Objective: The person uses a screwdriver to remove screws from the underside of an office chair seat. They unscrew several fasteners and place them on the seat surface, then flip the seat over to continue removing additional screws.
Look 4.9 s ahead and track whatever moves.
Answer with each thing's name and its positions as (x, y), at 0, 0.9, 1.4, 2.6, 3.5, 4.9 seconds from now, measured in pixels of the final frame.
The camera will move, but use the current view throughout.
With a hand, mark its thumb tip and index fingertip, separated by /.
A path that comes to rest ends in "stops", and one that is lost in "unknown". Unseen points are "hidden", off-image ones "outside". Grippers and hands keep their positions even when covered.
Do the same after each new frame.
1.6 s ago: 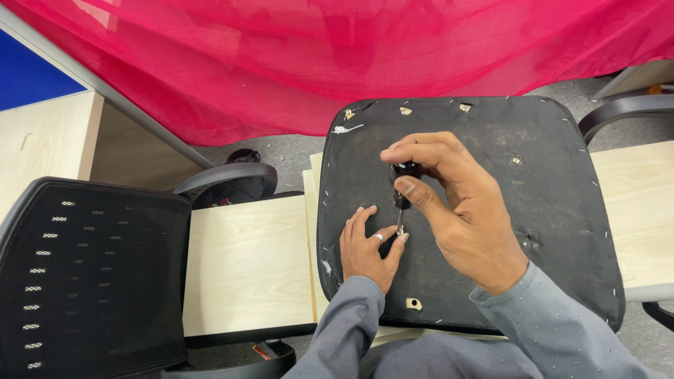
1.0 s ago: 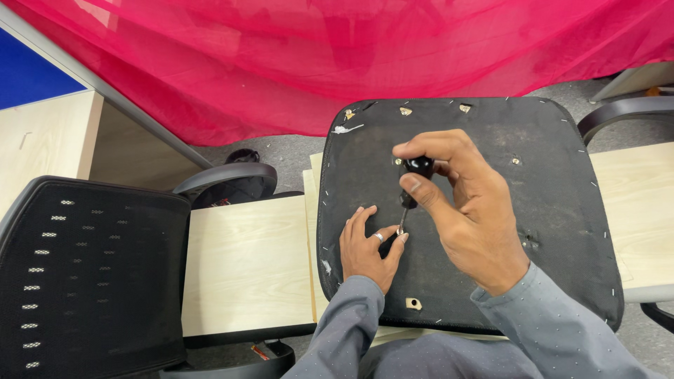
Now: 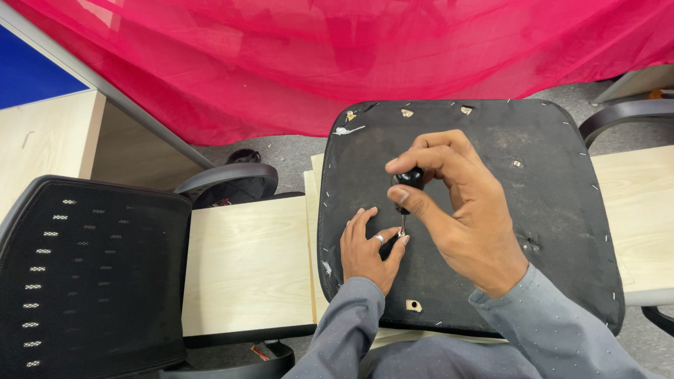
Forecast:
right hand: (393, 193)/(393, 168) (398, 189)/(407, 164) (389, 198)/(396, 166) (412, 183)/(411, 141) (396, 185)/(402, 159) (397, 187)/(405, 156)

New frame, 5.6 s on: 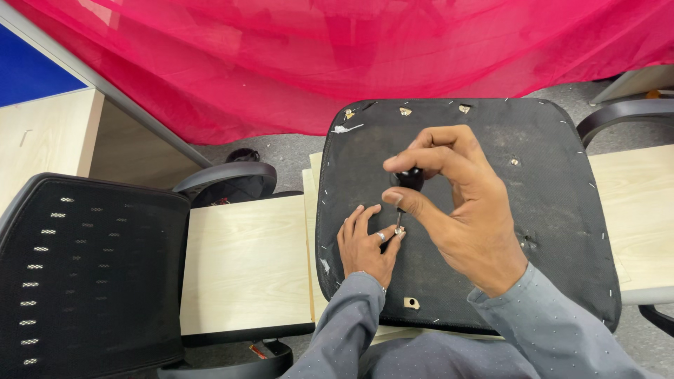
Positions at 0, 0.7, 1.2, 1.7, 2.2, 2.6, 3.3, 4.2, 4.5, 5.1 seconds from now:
black-handled screwdriver: (404, 186) (404, 187) (418, 182) (421, 184) (416, 185) (408, 186) (416, 186) (409, 190) stops
right hand: (392, 195)/(392, 164) (396, 194)/(395, 163) (410, 180)/(418, 140) (411, 181)/(424, 142) (399, 190)/(410, 150) (395, 190)/(395, 152) (426, 179)/(421, 143) (408, 187)/(407, 151) (400, 202)/(408, 164) (402, 191)/(399, 161)

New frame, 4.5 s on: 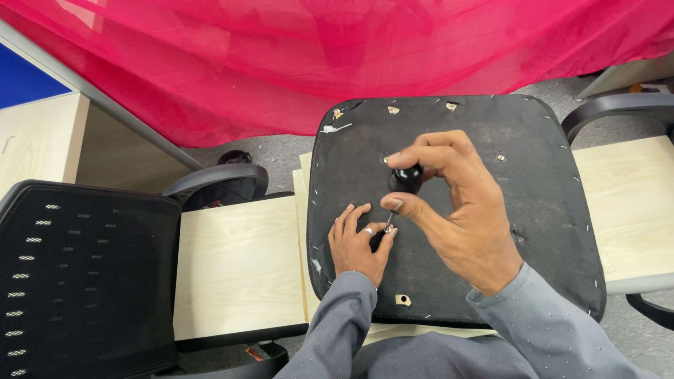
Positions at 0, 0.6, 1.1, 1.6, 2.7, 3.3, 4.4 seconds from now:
right hand: (390, 199)/(396, 162) (391, 188)/(387, 159) (389, 196)/(380, 162) (404, 186)/(408, 140) (402, 186)/(408, 142) (404, 191)/(409, 147) (390, 192)/(396, 145)

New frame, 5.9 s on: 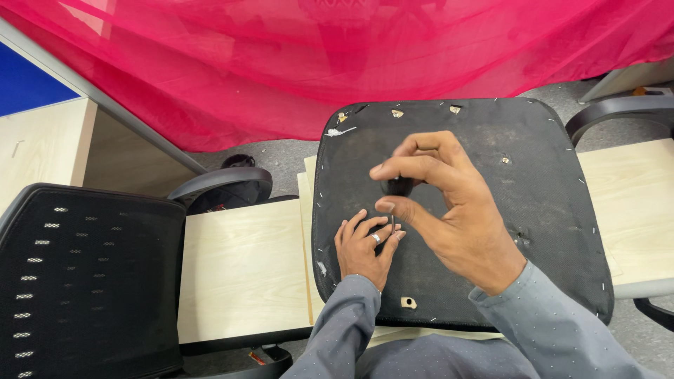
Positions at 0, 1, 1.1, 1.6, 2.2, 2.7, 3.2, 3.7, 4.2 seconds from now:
black-handled screwdriver: (396, 193) (406, 192) (405, 194) (396, 195) (395, 195) (407, 188) (412, 190) (414, 187) (415, 185)
right hand: (384, 203)/(377, 172) (391, 197)/(392, 168) (400, 189)/(394, 156) (393, 200)/(380, 163) (403, 198)/(385, 164) (414, 182)/(410, 143) (416, 182)/(412, 139) (419, 179)/(417, 135) (420, 177)/(422, 133)

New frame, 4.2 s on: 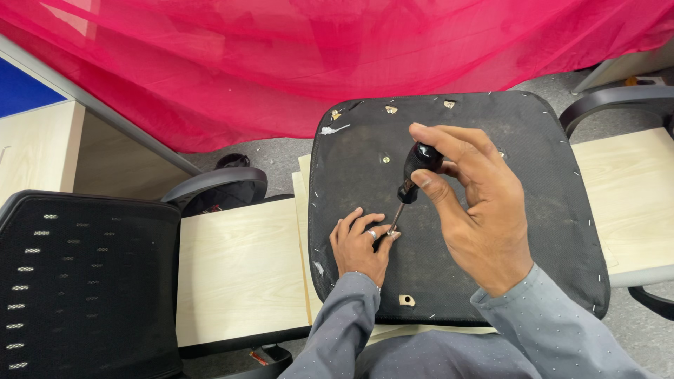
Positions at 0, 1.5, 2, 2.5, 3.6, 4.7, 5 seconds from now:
black-handled screwdriver: (411, 184) (439, 201) (455, 188) (590, 170) (615, 176) (472, 103) (474, 98)
black office chair seat: (455, 207) (455, 207) (455, 207) (455, 207) (455, 207) (438, 195) (441, 198)
silver screw: (391, 232) (395, 235) (399, 238) (473, 213) (484, 213) stops
left hand: (396, 236)/(390, 231) (400, 239)/(399, 233) (404, 235)/(401, 231) (455, 216)/(454, 206) (474, 245)/(468, 206) (388, 271)/(326, 287) (384, 268)/(324, 283)
right hand: (416, 176)/(416, 131) (423, 183)/(444, 166) (449, 189)/(468, 137) (587, 171)/(666, 123) (614, 150)/(656, 111) (464, 124)/(464, 93) (469, 120)/(469, 91)

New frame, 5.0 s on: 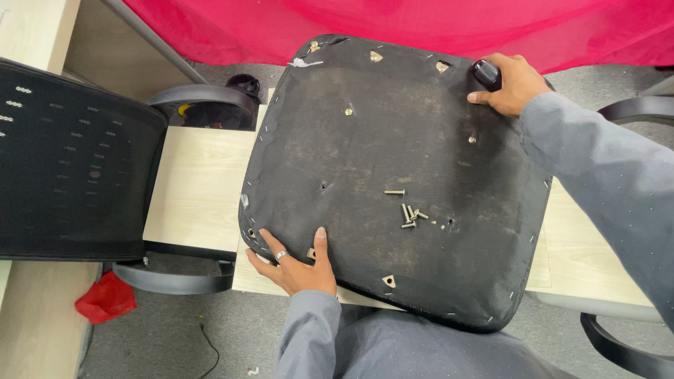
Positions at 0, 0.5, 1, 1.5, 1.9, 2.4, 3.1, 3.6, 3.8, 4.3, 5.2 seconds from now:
black-handled screwdriver: (485, 75) (518, 100) (549, 153) (536, 222) (525, 171) (501, 122) (511, 193) (498, 154) (483, 110) (490, 80) (538, 214)
black office chair seat: (398, 177) (403, 174) (407, 181) (397, 191) (398, 194) (400, 193) (394, 183) (390, 183) (387, 178) (383, 177) (392, 195)
left hand: (323, 232)/(260, 231) (313, 208)/(258, 193) (309, 178)/(267, 148) (300, 149)/(282, 119) (293, 202)/(274, 178) (289, 224)/(267, 220) (283, 147)/(269, 133) (303, 190)/(275, 167) (307, 216)/(265, 201) (294, 214)/(244, 206) (299, 149)/(277, 114)
right hand: (470, 100)/(483, 66) (496, 120)/(522, 86) (522, 168)/(555, 141) (510, 232)/(542, 205) (502, 186)/(527, 162) (482, 144)/(507, 109) (485, 202)/(546, 174) (478, 165)/(509, 137) (471, 126)/(493, 92) (471, 102)/(500, 56) (507, 218)/(571, 208)

